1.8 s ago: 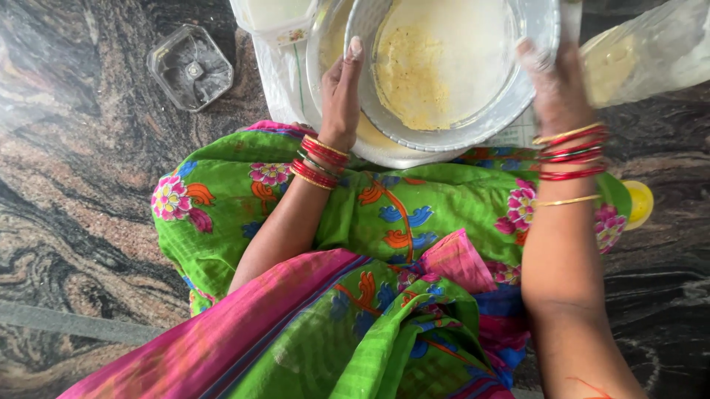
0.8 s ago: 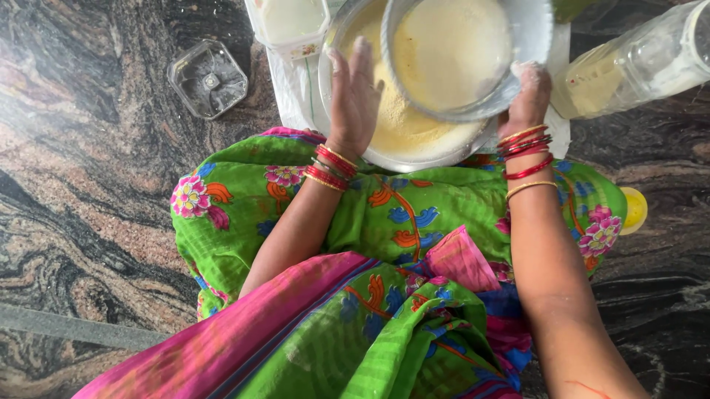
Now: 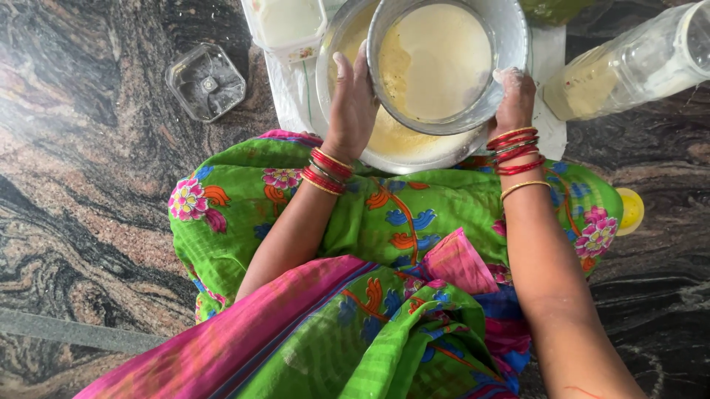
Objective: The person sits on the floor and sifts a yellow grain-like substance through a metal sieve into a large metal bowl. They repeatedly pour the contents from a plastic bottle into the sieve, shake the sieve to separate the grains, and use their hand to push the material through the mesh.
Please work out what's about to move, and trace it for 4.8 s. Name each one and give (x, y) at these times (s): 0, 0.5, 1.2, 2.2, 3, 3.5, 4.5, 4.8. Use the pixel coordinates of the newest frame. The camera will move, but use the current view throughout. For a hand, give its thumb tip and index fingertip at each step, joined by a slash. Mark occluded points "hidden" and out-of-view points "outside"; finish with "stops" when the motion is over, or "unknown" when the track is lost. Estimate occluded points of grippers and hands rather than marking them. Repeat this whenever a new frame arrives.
round metal sieve: (446, 54) (461, 48) (441, 56) (454, 48) (449, 54) (463, 42) (456, 48) (460, 43)
left hand: (337, 64)/(368, 45) (326, 68)/(351, 48) (326, 63)/(350, 46) (333, 62)/(354, 36) (334, 63)/(358, 41) (322, 61)/(339, 40) (336, 66)/(363, 44) (328, 64)/(349, 44)
right hand: (507, 73)/(502, 69) (512, 78)/(511, 73) (506, 69)/(503, 64) (516, 66)/(512, 57) (516, 67)/(512, 63) (516, 66)/(516, 58) (510, 68)/(506, 66) (518, 63)/(515, 61)

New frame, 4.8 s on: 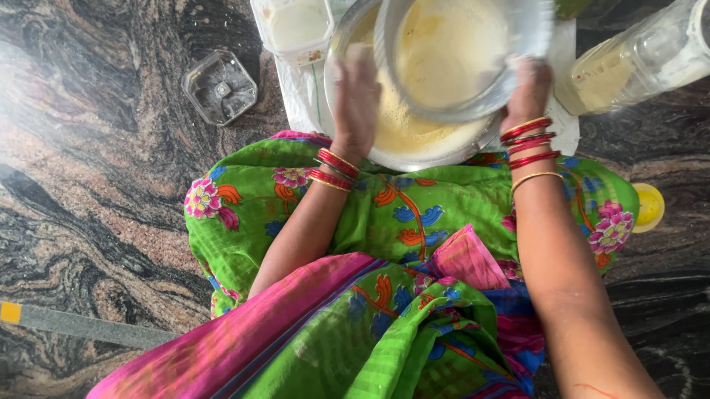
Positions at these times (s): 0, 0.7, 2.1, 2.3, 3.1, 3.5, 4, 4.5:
round metal sieve: (464, 42) (457, 46) outside outside outside outside outside outside
left hand: (331, 66)/(352, 46) (342, 64)/(370, 41) (315, 54)/(349, 31) (317, 50)/(343, 28) (325, 49)/(341, 26) (326, 50)/(343, 26) (331, 52)/(347, 28) (333, 54)/(347, 30)
right hand: (523, 60)/(521, 58) (517, 61)/(511, 53) outside outside outside outside outside outside

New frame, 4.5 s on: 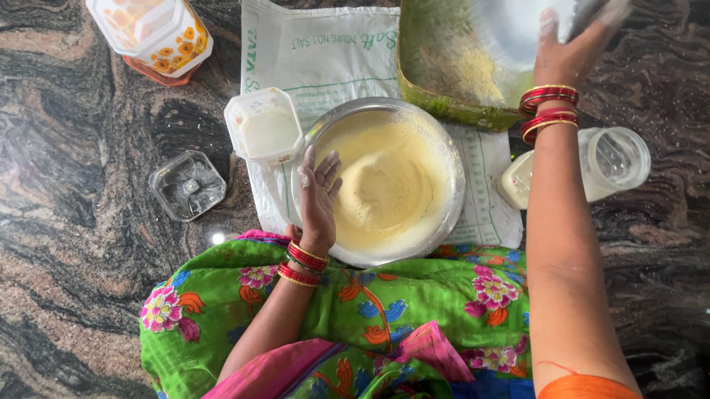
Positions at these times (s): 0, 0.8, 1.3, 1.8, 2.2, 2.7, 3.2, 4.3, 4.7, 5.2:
round metal sieve: (530, 20) (523, 18) (430, 127) (369, 143) (296, 118) (277, 123) (273, 125) (393, 147) (410, 158) (425, 161)
clear plastic bottle of yellow flour: (581, 166) (581, 166) (581, 166) (581, 166) (581, 166) (568, 153) (587, 155) (526, 138) (529, 163) (491, 158)
left hand: (301, 171)/(313, 148) (309, 171)/(321, 145) (337, 177)/(338, 155) (328, 178)/(321, 168) (298, 171)/(271, 170) (287, 170)/(263, 173) (280, 170)/(264, 166) (360, 168)/(356, 167) (379, 186)/(371, 175) (396, 191)/(387, 182)
right hand: (544, 27)/(607, 1) (534, 24)/outside (465, 155)/(456, 146) (488, 178)/(514, 153) (567, 174)/(653, 189) (518, 150)/(562, 185) (549, 151)/(577, 175) (528, 174)/(572, 113) (517, 190)/(474, 138) (476, 157)/(442, 149)

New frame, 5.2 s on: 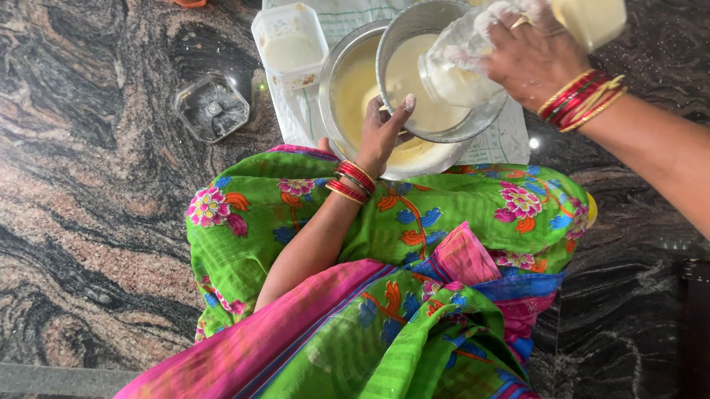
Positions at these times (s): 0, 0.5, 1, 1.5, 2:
round metal sieve: (439, 73) (440, 73) (433, 72) (425, 72) (425, 68)
clear plastic bottle of yellow flour: (519, 42) (498, 33) (491, 38) (475, 35) (478, 35)
left hand: (410, 102)/(398, 100) (408, 102)/(398, 98) (400, 98)/(392, 95) (399, 100)/(389, 95) (397, 101)/(384, 93)
right hand: (497, 56)/(462, 52) (471, 44)/(445, 42) (464, 44)/(441, 44) (465, 49)/(450, 46) (467, 44)/(468, 42)

